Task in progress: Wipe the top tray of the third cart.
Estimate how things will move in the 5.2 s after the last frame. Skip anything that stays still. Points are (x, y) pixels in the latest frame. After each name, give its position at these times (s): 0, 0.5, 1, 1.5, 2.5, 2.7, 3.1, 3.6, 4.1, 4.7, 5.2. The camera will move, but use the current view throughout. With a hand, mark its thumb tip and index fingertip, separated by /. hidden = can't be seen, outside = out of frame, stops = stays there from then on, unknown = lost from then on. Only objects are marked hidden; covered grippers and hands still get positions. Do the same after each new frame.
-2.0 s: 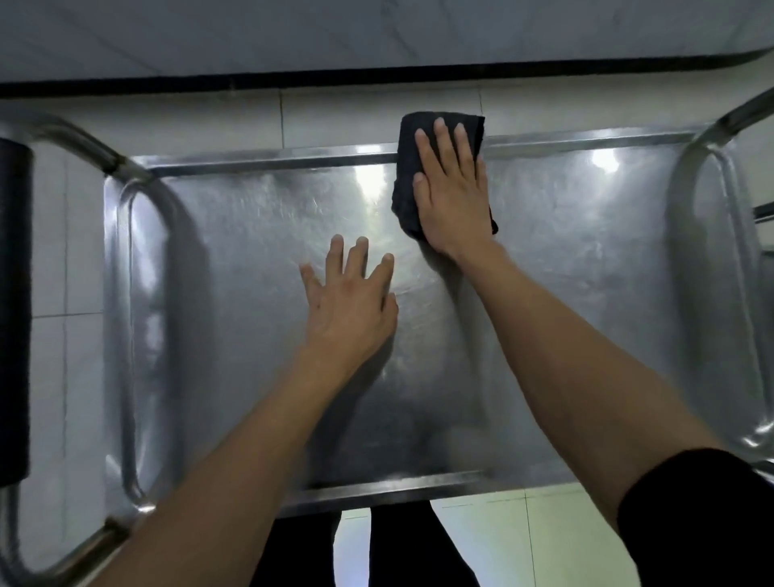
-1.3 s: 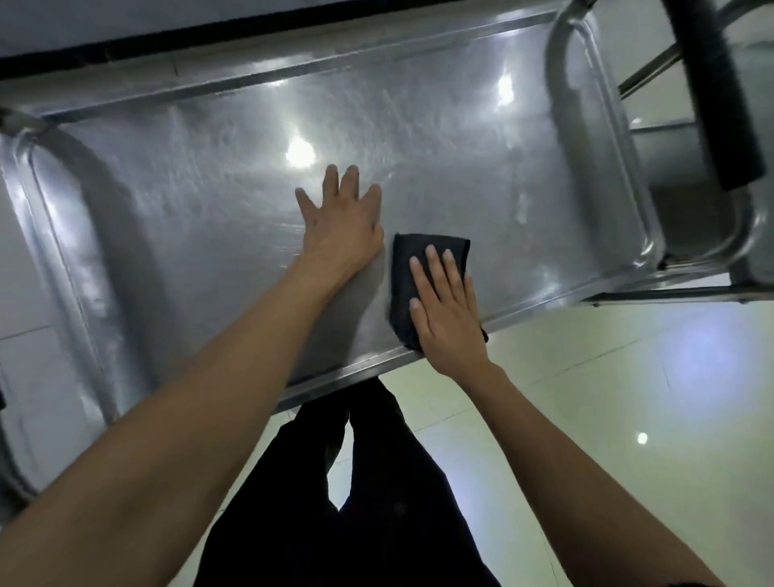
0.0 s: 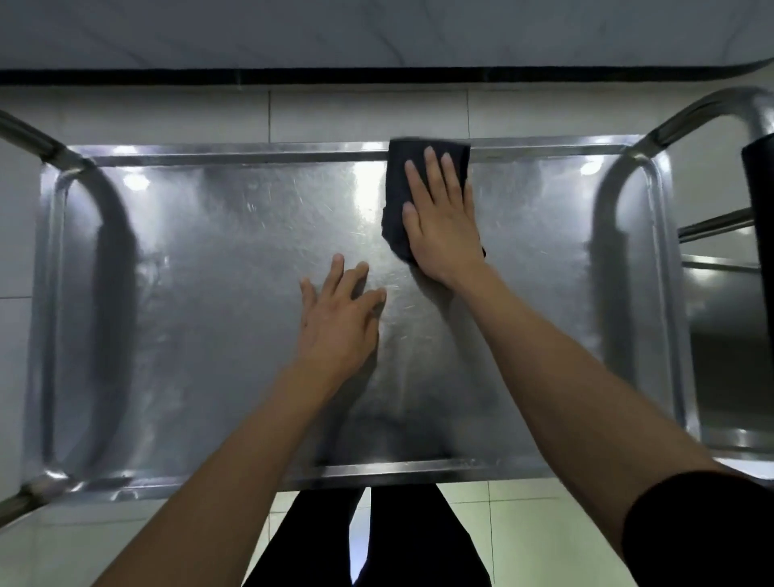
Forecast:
dark grey cleaning cloth: (428, 198) (456, 421) (486, 362) (482, 181) (529, 420) (554, 368) (552, 202) (559, 224) (596, 421) (620, 265) (632, 198)
left hand: (370, 312)/(378, 296) (409, 337)/(413, 310) (420, 341)/(420, 318) (424, 286)/(423, 272) (489, 327)/(492, 297) (483, 295)/(492, 261) (491, 279)/(485, 259) (493, 279)/(486, 255) (541, 334)/(535, 307) (552, 284)/(541, 273) (544, 287)/(542, 265)
right hand: (412, 205)/(417, 165) (441, 431)/(452, 386) (472, 364)/(484, 321) (468, 186)/(470, 145) (516, 426)/(526, 380) (543, 371)/(551, 327) (543, 202)/(549, 162) (547, 226)/(560, 184) (589, 441)/(589, 387) (593, 261)/(617, 224) (611, 194)/(638, 161)

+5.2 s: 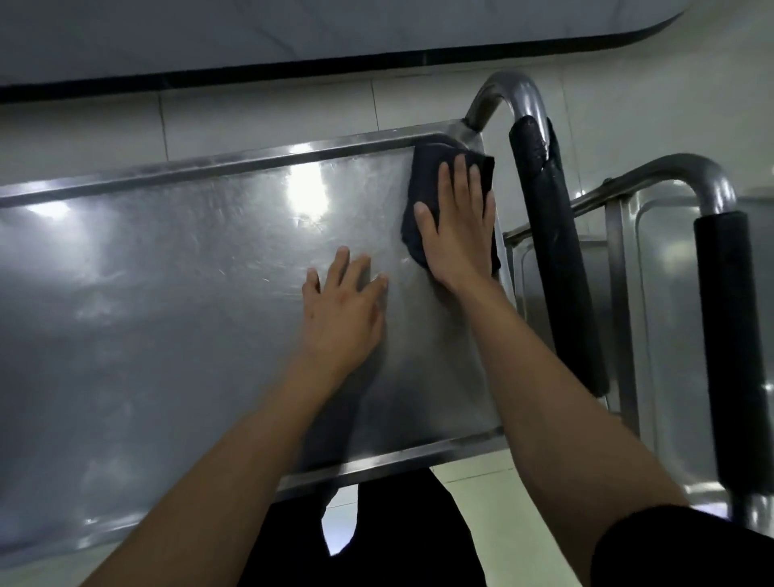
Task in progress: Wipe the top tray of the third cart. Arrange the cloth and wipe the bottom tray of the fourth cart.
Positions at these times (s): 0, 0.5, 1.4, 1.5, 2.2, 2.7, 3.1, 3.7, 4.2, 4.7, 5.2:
dark grey cleaning cloth: (449, 205) (441, 403) (365, 432) (363, 434) (362, 434) (344, 445) (342, 463) (256, 495) (249, 460) (235, 446) (200, 449)
left hand: (372, 303)/(376, 279) (350, 363)/(356, 334) (279, 494)/(280, 451) (278, 479)/(280, 435) (320, 419)/(325, 412) (304, 436)/(313, 427) (277, 456)/(291, 463) (186, 478)/(206, 465) (168, 427)/(215, 416) (172, 409)/(224, 398) (95, 438)/(135, 414)
right hand: (424, 204)/(452, 166) (408, 399)/(453, 362) (347, 476)/(356, 420) (345, 474)/(359, 419) (361, 455)/(385, 441) (371, 452)/(374, 438) (368, 490)/(366, 456) (319, 501)/(279, 476) (346, 489)/(315, 450) (276, 413)/(268, 368) (240, 395)/(218, 394)

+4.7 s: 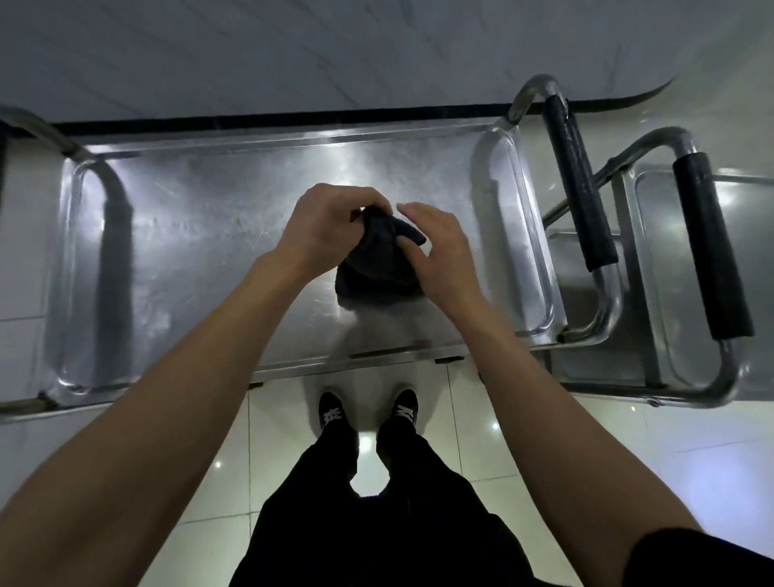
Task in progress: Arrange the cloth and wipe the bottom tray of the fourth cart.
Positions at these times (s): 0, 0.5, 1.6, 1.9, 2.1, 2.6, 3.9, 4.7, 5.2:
dark grey cleaning cloth: (379, 259) (367, 244) (358, 261) (352, 247) (350, 246) (352, 231) (356, 228) (353, 277) (338, 271)
left hand: (353, 218)/(385, 213) (318, 219)/(344, 203) (317, 240)/(328, 232) (305, 220)/(313, 209) (298, 211)/(304, 199) (310, 208)/(315, 200) (337, 240)/(331, 227) (341, 280)/(357, 274) (324, 287)/(328, 265)
right hand: (405, 241)/(402, 212) (394, 211)/(383, 208) (390, 246)/(377, 239) (384, 224)/(371, 218) (376, 216)/(367, 213) (378, 201)/(365, 194) (358, 231)/(365, 220) (357, 296)/(353, 266) (335, 311)/(332, 256)

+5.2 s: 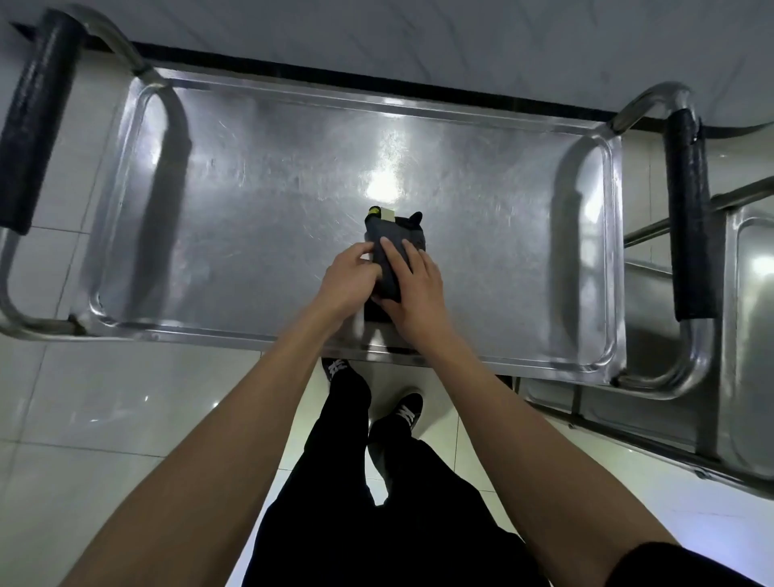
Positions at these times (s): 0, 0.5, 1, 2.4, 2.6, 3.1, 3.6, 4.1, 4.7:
dark grey cleaning cloth: (393, 257) (389, 249) (360, 317) (286, 363) (293, 326) (284, 332) (272, 325) (215, 316) (284, 320)
left hand: (376, 272)/(384, 248) (357, 236)/(368, 226) (325, 336)/(326, 302) (238, 384)/(243, 365) (240, 354)/(242, 333) (243, 355)/(248, 344) (221, 354)/(223, 340) (215, 355)/(213, 341) (262, 356)/(260, 345)
right hand: (379, 298)/(390, 240) (387, 275)/(397, 232) (368, 348)/(371, 302) (287, 372)/(297, 348) (290, 334)/(304, 312) (278, 341)/(289, 314) (263, 333)/(263, 312) (216, 325)/(208, 315) (282, 327)/(279, 311)

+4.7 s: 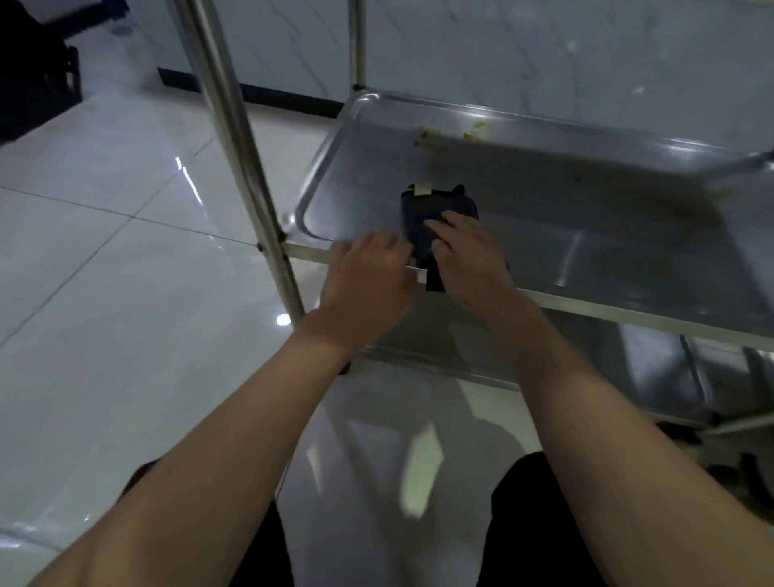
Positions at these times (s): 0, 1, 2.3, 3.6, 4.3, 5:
dark grey cleaning cloth: (441, 231) (543, 240) (405, 198) (475, 213) (319, 171) (477, 204)
left hand: (407, 270)/(399, 260) (374, 233)/(370, 240) (353, 234)/(338, 249) (401, 238)/(380, 242) (339, 241)/(324, 232) (447, 250)/(447, 241)
right hand: (440, 239)/(432, 220) (534, 244)/(524, 224) (388, 198)/(383, 183) (463, 203)/(451, 188) (305, 175)/(292, 166) (464, 204)/(456, 188)

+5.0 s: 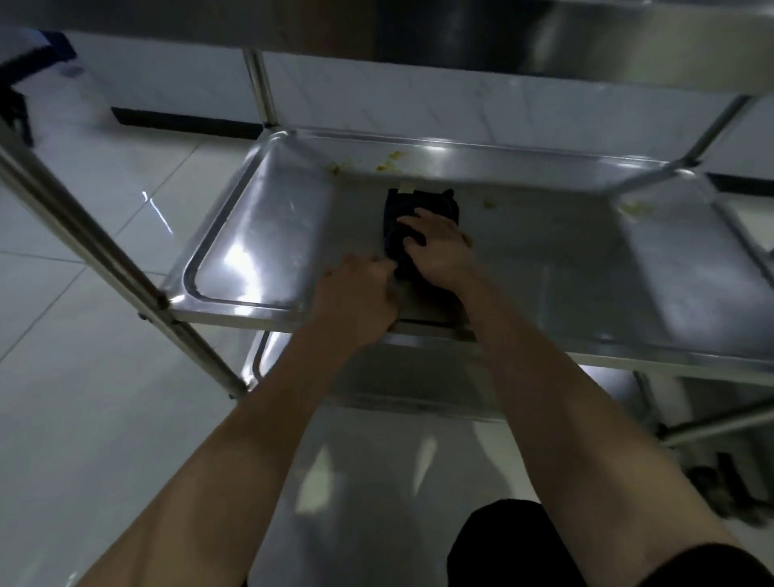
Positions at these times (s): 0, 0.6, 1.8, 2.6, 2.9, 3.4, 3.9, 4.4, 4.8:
dark grey cleaning cloth: (422, 236) (511, 276) (488, 306) (755, 330) outside (647, 327) (615, 346) (518, 299) (620, 313)
left hand: (390, 291)/(391, 279) (431, 300)/(426, 285) (454, 332)/(445, 320) (573, 343)/(553, 339) (579, 342)/(559, 341) (566, 346)/(545, 343) (501, 344)/(486, 336) (493, 338)/(478, 335) (514, 327)/(485, 328)
right hand: (408, 238)/(401, 221) (498, 285)/(489, 261) (480, 318)/(473, 287) (749, 340)/(731, 309) outside/(765, 314) (633, 342)/(620, 309) (594, 356)/(584, 319) (502, 297)/(487, 273) (607, 309)/(595, 280)

